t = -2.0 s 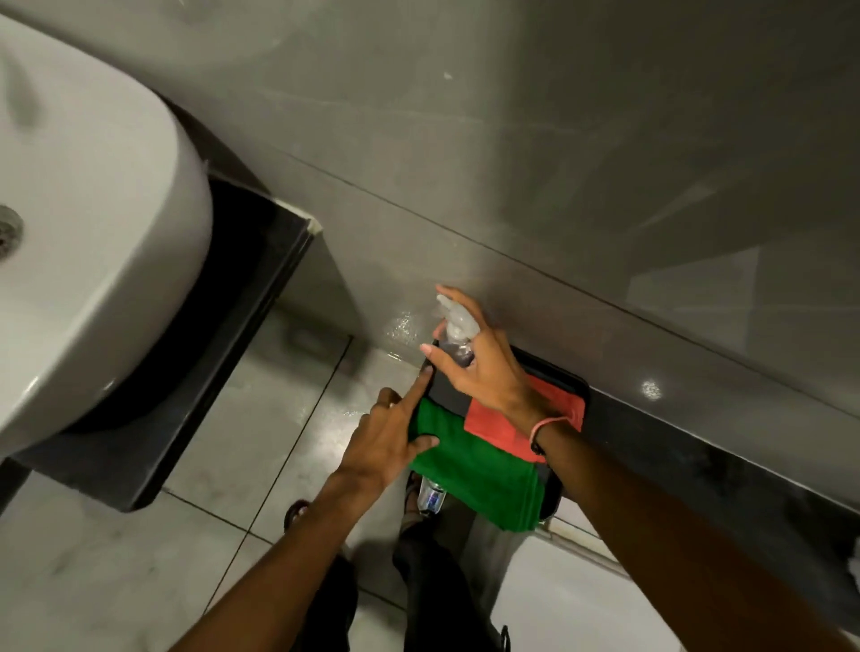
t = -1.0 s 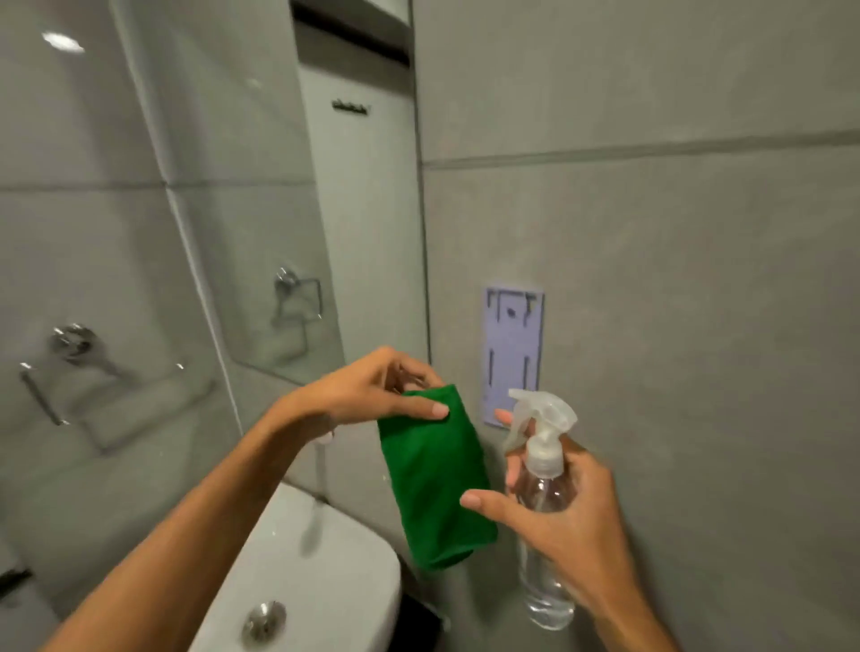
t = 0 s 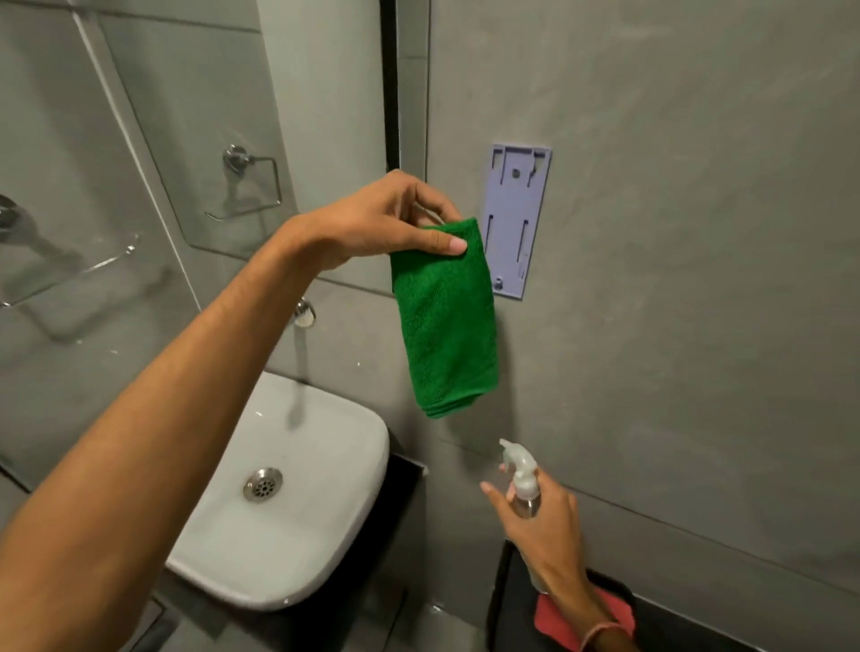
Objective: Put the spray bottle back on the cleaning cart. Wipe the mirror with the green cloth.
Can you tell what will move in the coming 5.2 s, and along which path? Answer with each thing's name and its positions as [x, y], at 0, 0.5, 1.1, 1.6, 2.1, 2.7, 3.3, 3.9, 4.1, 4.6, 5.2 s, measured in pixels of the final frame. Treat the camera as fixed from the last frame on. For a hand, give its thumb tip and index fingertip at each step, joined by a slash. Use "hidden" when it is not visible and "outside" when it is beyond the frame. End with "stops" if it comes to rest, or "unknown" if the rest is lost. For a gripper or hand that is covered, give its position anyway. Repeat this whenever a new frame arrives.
clear spray bottle: [528, 508] [528, 539] [530, 572] stops
green cloth: [446, 320] [470, 457] [471, 447] [413, 221] outside outside [158, 78] outside outside [349, 241] outside
left hand: [458, 247]/[462, 246] [473, 422]/[478, 419] [476, 414]/[480, 412] [302, 88]/[358, 31] outside outside [127, 50]/[92, 31] outside outside [359, 231]/[324, 200] outside
right hand: [483, 489]/[495, 477] [515, 518]/[519, 504] [514, 511]/[543, 485] [389, 151]/[384, 146] outside outside outside outside outside outside outside

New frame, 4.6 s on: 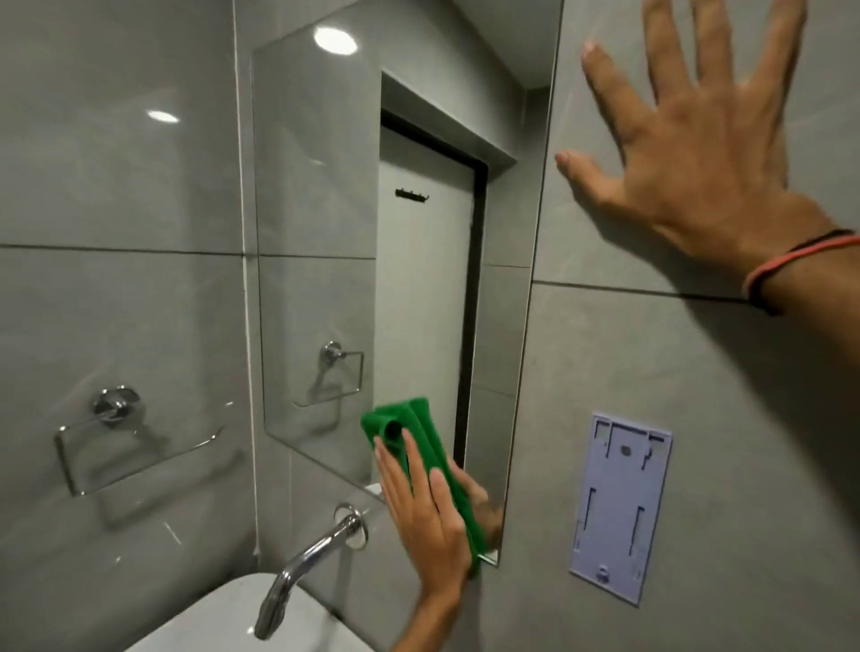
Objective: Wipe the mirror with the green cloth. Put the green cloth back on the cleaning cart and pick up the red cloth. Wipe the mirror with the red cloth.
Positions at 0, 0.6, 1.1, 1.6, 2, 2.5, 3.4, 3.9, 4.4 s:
green cloth: [422, 481] [549, 71] outside outside outside outside outside hidden hidden
red cloth: outside outside outside outside outside outside outside [614, 423] [372, 133]
left hand: [434, 470]/[403, 431] [599, 34]/outside [726, 21]/outside outside/[856, 414] outside outside outside unknown
right hand: [570, 151]/[608, 33] outside outside outside outside outside outside [610, 422]/[591, 384] [505, 147]/[524, 112]

